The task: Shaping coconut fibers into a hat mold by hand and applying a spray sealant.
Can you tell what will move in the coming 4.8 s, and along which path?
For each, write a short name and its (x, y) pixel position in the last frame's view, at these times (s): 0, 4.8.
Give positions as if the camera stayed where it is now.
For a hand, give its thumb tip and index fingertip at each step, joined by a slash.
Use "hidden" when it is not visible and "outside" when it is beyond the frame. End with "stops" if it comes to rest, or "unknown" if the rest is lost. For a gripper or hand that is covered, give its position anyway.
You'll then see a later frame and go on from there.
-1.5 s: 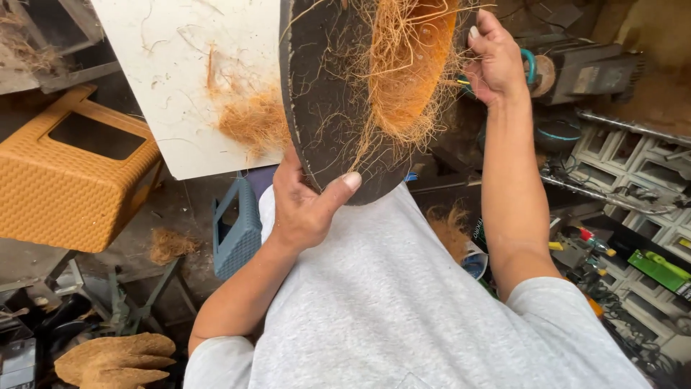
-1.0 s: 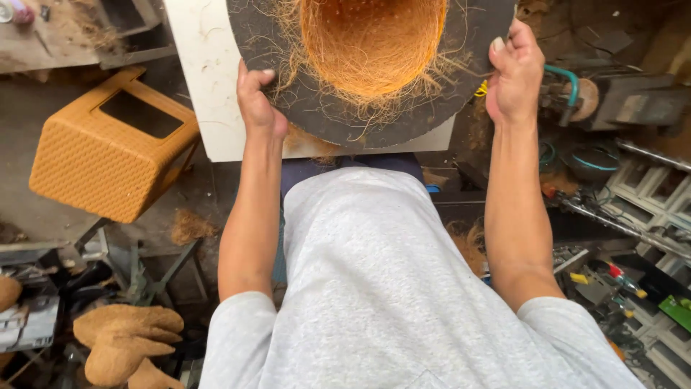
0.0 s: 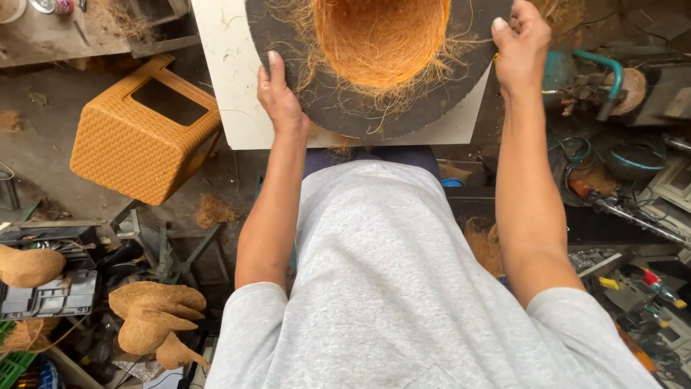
black-brimmed hat mold lined with coconut fiber: (378, 38) (366, 10)
left hand: (271, 55)/(257, 70) (371, 26)/(368, 13)

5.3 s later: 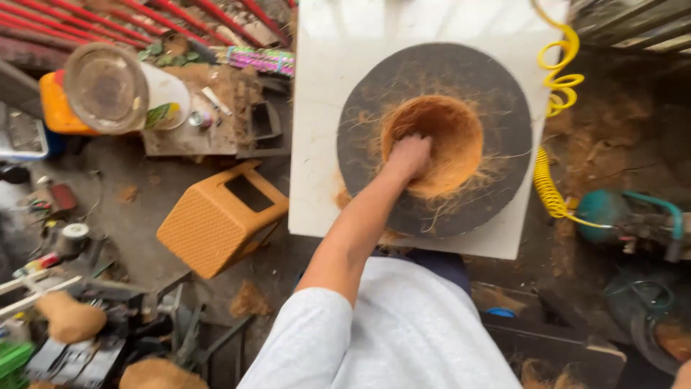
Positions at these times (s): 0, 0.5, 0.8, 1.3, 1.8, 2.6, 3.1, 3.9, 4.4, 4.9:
black-brimmed hat mold lined with coconut fiber: (434, 143) (434, 143) (434, 143) (434, 143) (444, 152) (439, 157) (450, 158) (450, 158) (391, 161) (283, 157)
green spray gun with metal cup: outside outside outside outside outside (574, 169) (509, 192) (512, 185) (504, 189) (308, 167)
round silver cup lid: hidden hidden hidden outside outside (601, 108) (505, 141) (513, 133) (529, 129) (289, 119)
yellow coiled air hose: (545, 178) (545, 178) (545, 178) (559, 183) (579, 190) (553, 238) (536, 268) (534, 267) (528, 265) (484, 244)
left hand: (429, 162)/(427, 148) (429, 153)/(437, 144) (437, 139)/(435, 137) (359, 184)/(333, 176) (386, 199)/(378, 187) (369, 183)/(356, 182) (393, 171)/(381, 161) (395, 172)/(384, 161) (340, 180)/(333, 172) (242, 172)/(237, 163)

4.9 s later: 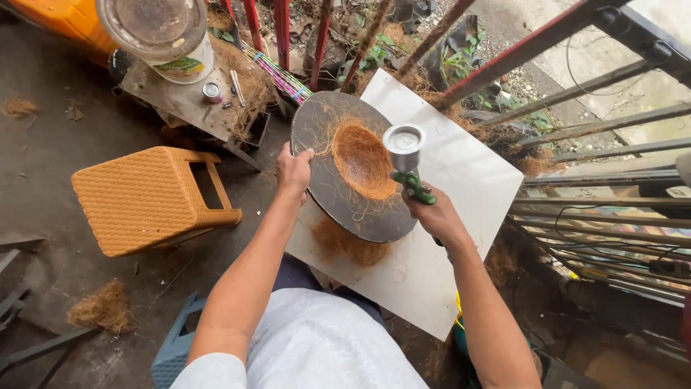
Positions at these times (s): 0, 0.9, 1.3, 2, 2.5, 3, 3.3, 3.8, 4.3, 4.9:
black-brimmed hat mold lined with coconut fiber: (358, 163) (356, 156) (356, 158) (354, 160) (354, 144) (358, 150) (357, 152) (361, 154) (359, 156) (371, 152)
green spray gun with metal cup: (409, 182) (397, 177) (399, 178) (393, 180) (406, 185) (397, 187) (393, 190) (405, 184) (397, 195) (413, 198)
round silver cup lid: (404, 139) (390, 138) (395, 139) (385, 141) (406, 142) (395, 146) (388, 149) (406, 144) (393, 156) (416, 158)
left hand: (313, 155)/(300, 145) (313, 143)/(303, 131) (315, 141)/(295, 131) (316, 142)/(295, 130) (321, 168)/(302, 157) (329, 164)/(321, 164) (329, 166)/(322, 165) (331, 168)/(324, 167) (331, 173)/(323, 172) (337, 185)/(331, 181)
right hand: (401, 198)/(406, 206) (390, 192)/(395, 194) (388, 192)/(393, 196) (383, 194)/(387, 193) (397, 198)/(400, 206) (389, 206)/(390, 209) (386, 207)/(389, 206) (394, 197)/(399, 202) (389, 210)/(395, 211) (398, 211)/(406, 216)

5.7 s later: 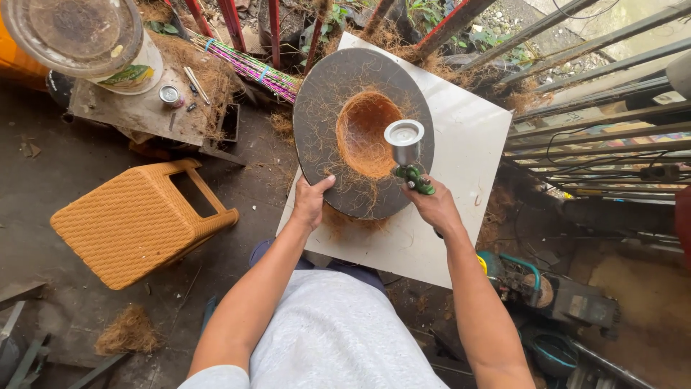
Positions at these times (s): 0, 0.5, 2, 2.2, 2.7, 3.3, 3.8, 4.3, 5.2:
black-brimmed hat mold lined with coconut fiber: (365, 134) (371, 134) (379, 144) stops
green spray gun with metal cup: (410, 174) (425, 168) (433, 175) (433, 180) (456, 203) (472, 173) (525, 191) (509, 209) (523, 234)
round silver cup lid: (404, 133) (427, 125) (432, 137) (429, 143) (445, 168) (460, 121) (515, 140) (503, 165) (510, 193)
yellow coiled air hose: (482, 265) hidden (483, 274) (488, 274) (521, 271) (562, 279) (570, 281) (557, 289) (571, 299)
left hand: (335, 178)/(327, 167) (367, 207)/(357, 210) (370, 242)/(368, 235) (422, 221)/(410, 197) (478, 215)/(463, 195) (475, 180)/(477, 182) (523, 209)/(523, 200) (525, 230)/(498, 208) (532, 257)/(512, 234)
right hand: (402, 189)/(412, 190) (414, 182)/(419, 181) (416, 184)/(434, 176) (419, 189)/(440, 181) (446, 219)/(467, 198) (507, 257)/(498, 243) (515, 271)/(502, 277) (511, 277)/(494, 276) (511, 292)/(497, 285)

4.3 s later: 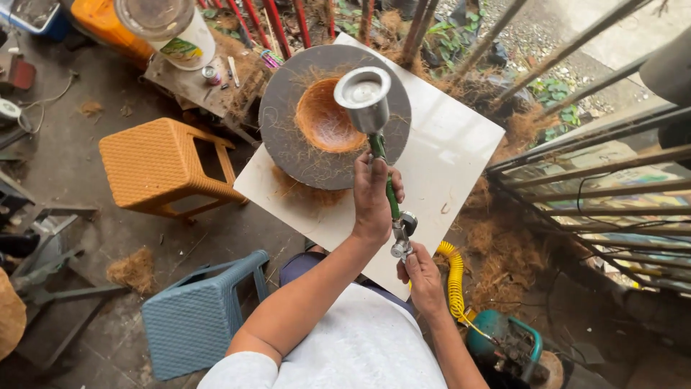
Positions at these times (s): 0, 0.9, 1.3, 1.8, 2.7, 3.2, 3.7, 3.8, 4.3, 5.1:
green spray gun with metal cup: (376, 143) (363, 153) (342, 155) (346, 154) (362, 142) (307, 166) (344, 233) (351, 234) (361, 239) (281, 244)
round silver cup lid: (362, 88) (333, 92) (301, 99) (307, 95) (327, 80) (269, 111) (367, 209) (382, 209) (398, 218) (301, 214)
yellow coiled air hose: (456, 276) (458, 280) (455, 283) (457, 280) (455, 285) (429, 273) (458, 259) (458, 261) (452, 279) (452, 279)
left hand: (376, 157)/(380, 152) (357, 168)/(368, 163) (336, 170)/(353, 173) (337, 168)/(355, 177) (351, 154)/(370, 162) (326, 182)/(318, 174) (359, 238)/(345, 220) (366, 239)/(354, 221) (371, 250)/(363, 229) (298, 248)/(294, 222)
right hand: (411, 253)/(397, 250) (399, 262)/(390, 255) (399, 263)/(393, 262) (393, 270)/(390, 254) (404, 264)/(397, 258) (431, 243)/(439, 242) (464, 281)/(468, 276) (468, 284)/(473, 282) (376, 234)/(391, 190) (318, 217)/(299, 185)

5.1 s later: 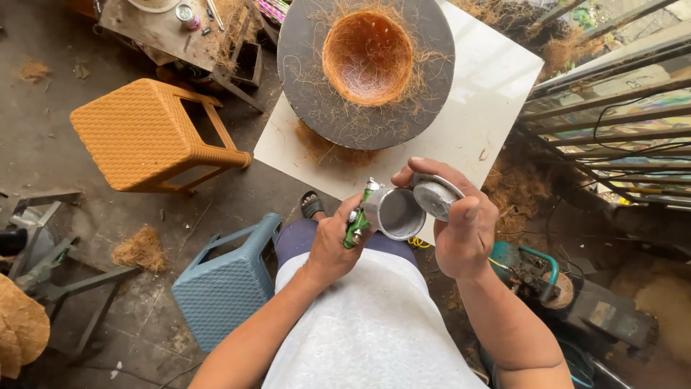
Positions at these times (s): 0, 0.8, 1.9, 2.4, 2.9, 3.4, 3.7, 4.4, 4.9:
green spray gun with metal cup: (358, 219) (375, 209) (512, 203) (507, 193) (503, 186) (500, 180) (570, 173) outside outside
round silver cup lid: (436, 197) (430, 207) (513, 157) hidden hidden hidden (581, 133) hidden hidden
yellow coiled air hose: (418, 242) (418, 242) (418, 242) (418, 242) (443, 181) (482, 179) (536, 181) (626, 245) (627, 251)
left hand: (378, 221)/(368, 193) (390, 215)/(379, 184) (518, 220)/(515, 216) unknown
right hand: (479, 202)/(414, 159) (421, 221)/(418, 163) (467, 279)/(462, 276) (443, 212)/(445, 208) (428, 214)/(433, 210) (459, 232)/(457, 233) (523, 242)/(516, 238) (579, 259)/(570, 246) (578, 266)/(558, 253)

